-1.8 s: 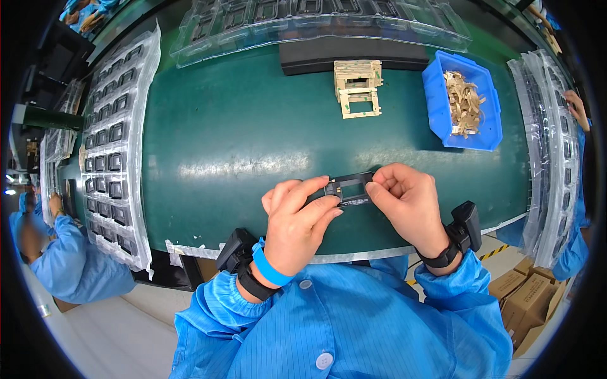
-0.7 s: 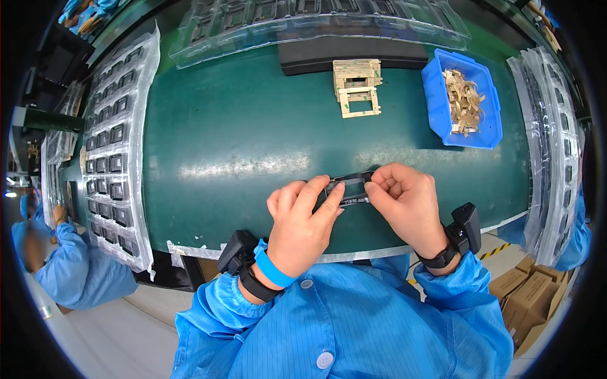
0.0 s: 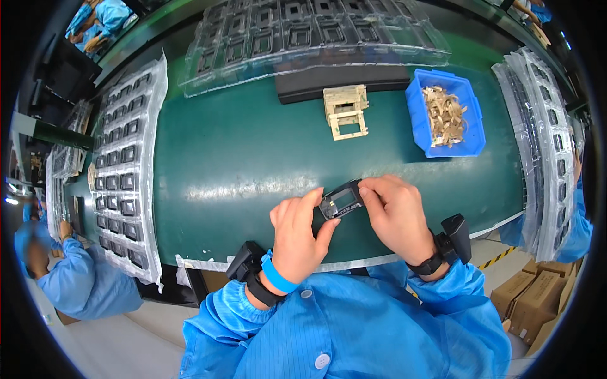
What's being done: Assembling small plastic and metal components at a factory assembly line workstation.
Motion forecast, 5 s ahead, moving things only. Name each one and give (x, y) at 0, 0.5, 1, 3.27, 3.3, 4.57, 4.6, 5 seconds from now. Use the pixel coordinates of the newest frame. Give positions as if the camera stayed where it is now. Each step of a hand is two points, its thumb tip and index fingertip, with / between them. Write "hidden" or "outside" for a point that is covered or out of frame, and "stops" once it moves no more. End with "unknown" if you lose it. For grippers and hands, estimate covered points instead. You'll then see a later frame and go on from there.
black plastic housing with window: (340, 201) (343, 199) (342, 201) (331, 206) (330, 206) (335, 203) (336, 202) (329, 204)
left hand: (334, 225)/(321, 191) (329, 191)/(329, 170) (333, 185)/(336, 173) (332, 228)/(340, 215) (334, 229)/(339, 215) (329, 227)/(341, 216) (329, 227)/(340, 216) (326, 226)/(330, 217)
right hand: (368, 192)/(364, 189) (363, 188)/(362, 179) (356, 185)/(357, 179) (333, 200)/(325, 196) (333, 200)/(326, 195) (408, 162)/(408, 160) (421, 151)/(423, 150) (454, 125)/(452, 119)

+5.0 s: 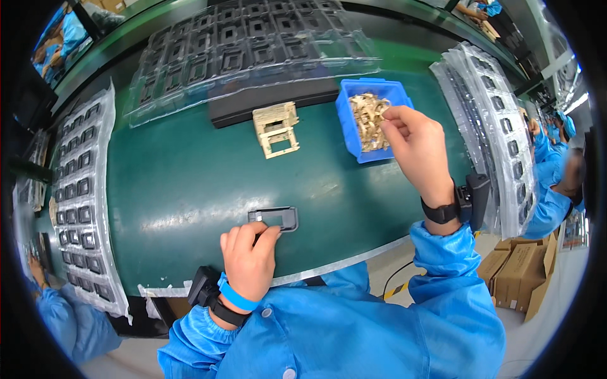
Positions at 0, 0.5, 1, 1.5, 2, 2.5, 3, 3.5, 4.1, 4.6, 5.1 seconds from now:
black plastic housing with window: (273, 220) (280, 219) (279, 208) (281, 215) (279, 217) (291, 221) (287, 223) (288, 220) stops
left hand: (274, 241)/(276, 232) (270, 214)/(266, 203) (268, 209)/(257, 204) (272, 222)/(262, 202) (278, 237)/(262, 211) (293, 245)/(278, 228) (293, 246)/(278, 228) (292, 244)/(273, 215) (275, 241)/(244, 201) (283, 239)/(244, 195) (283, 239)/(247, 195)
right hand: (389, 128)/(386, 122) (291, 211)/(290, 202) (295, 207)/(299, 207) (304, 209)/(303, 202) (296, 225)/(287, 211) (295, 210)/(304, 203) (299, 207)/(301, 205) (296, 233)/(299, 228) (394, 132)/(392, 120) (305, 220)/(279, 220) (307, 212)/(281, 220)

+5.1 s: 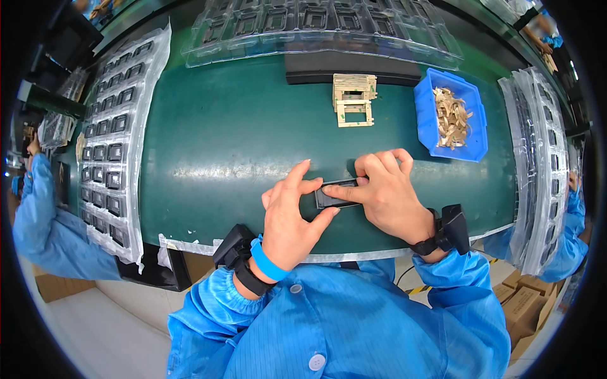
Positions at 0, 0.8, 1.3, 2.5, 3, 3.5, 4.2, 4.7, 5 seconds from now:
black plastic housing with window: (339, 193) (340, 193) (426, 34) hidden hidden hidden hidden hidden hidden
tan paper-backed adhesive frame: (355, 113) (355, 113) (355, 113) (355, 113) (355, 113) (355, 113) (334, 154) (344, 145) (352, 146)
left hand: (329, 215)/(307, 161) (328, 211)/(305, 163) (326, 208)/(309, 172) (336, 198)/(326, 167) (345, 209)/(336, 168) (335, 216)/(324, 175) (315, 167)/(312, 168) (326, 170)/(325, 166) (325, 168)/(332, 171)
right hand: (361, 192)/(333, 195) (362, 187)/(357, 171) (436, 37)/(439, 42) (412, 72)/(422, 71) (342, 189)/(344, 179) (356, 137)/(359, 126) (343, 173)/(342, 164) (337, 171)/(342, 165) (338, 176)/(346, 171)

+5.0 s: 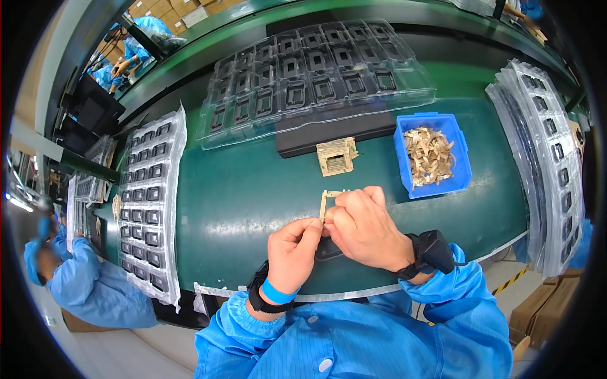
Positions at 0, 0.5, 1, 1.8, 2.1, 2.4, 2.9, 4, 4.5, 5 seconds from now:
tan paper-backed adhesive frame: (334, 207) (336, 206) (383, 208) (403, 181) (406, 185) (437, 188) (460, 181) (358, 229) (341, 241) (338, 244)
left hand: (319, 225)/(327, 226) (319, 222)/(329, 223) (359, 220)/(366, 219) (395, 205)/(396, 201) (398, 205)/(398, 201) (400, 194)/(400, 191) (412, 165)/(418, 156) (346, 229)/(343, 226) (330, 269)/(318, 242) (330, 268)/(325, 256)
right hand: (330, 231)/(334, 226) (440, 157)/(438, 151) (400, 201)/(391, 197) (405, 215)/(409, 198) (408, 214)/(411, 201) (456, 191)/(457, 182) (472, 189)/(473, 179) (373, 227)/(376, 221) (355, 240)/(357, 241) (355, 242)/(357, 242)

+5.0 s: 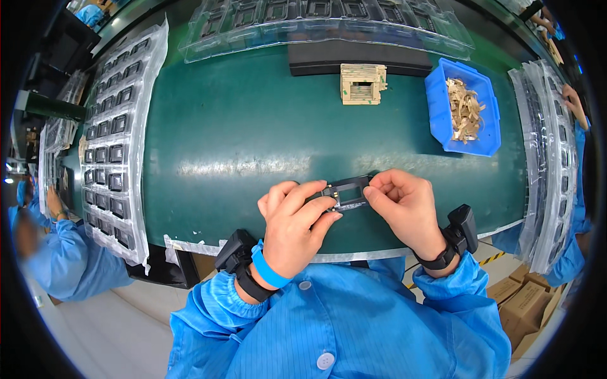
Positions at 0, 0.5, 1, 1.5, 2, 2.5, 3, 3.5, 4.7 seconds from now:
left hand: (334, 221)/(330, 205) (334, 220)/(332, 205) (333, 219)/(332, 206) (331, 219)/(335, 196) (331, 217)/(329, 197) (331, 215)/(328, 199) (346, 220)/(327, 180) (338, 173)/(342, 160) (348, 214)/(349, 205)
right hand: (368, 192)/(370, 191) (368, 193)/(371, 192) (368, 193)/(371, 192) (367, 193)/(371, 192) (366, 194)/(370, 191) (369, 192)/(371, 189) (375, 178)/(374, 166) (368, 181)/(367, 170) (368, 185)/(376, 189)

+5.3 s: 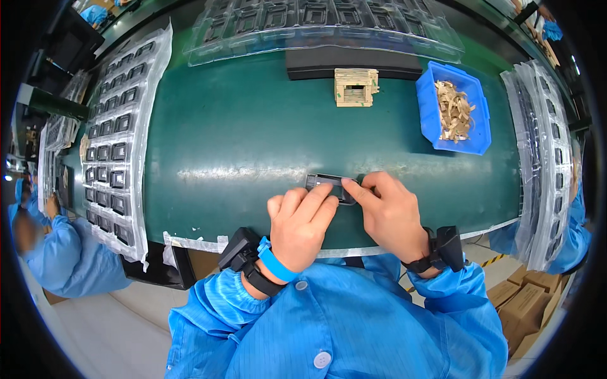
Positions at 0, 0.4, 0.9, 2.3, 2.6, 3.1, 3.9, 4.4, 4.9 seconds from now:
black plastic housing with window: (331, 189) (320, 184) (329, 191) (332, 192) (331, 192) (331, 193) (336, 177) (339, 192) (337, 191)
left hand: (323, 212)/(332, 203) (324, 212)/(328, 200) (326, 218)/(334, 205) (325, 214)/(312, 169) (327, 213)/(309, 165) (327, 212)/(307, 164) (330, 211)/(313, 198) (322, 190)/(327, 184) (331, 216)/(314, 174)
right hand: (364, 200)/(347, 184) (342, 182)/(327, 169) (331, 185)/(325, 179) (421, 162)/(417, 149) (363, 210)/(349, 193) (363, 206)/(351, 189) (352, 180)/(359, 180) (356, 189)/(362, 190) (353, 198)/(345, 181)

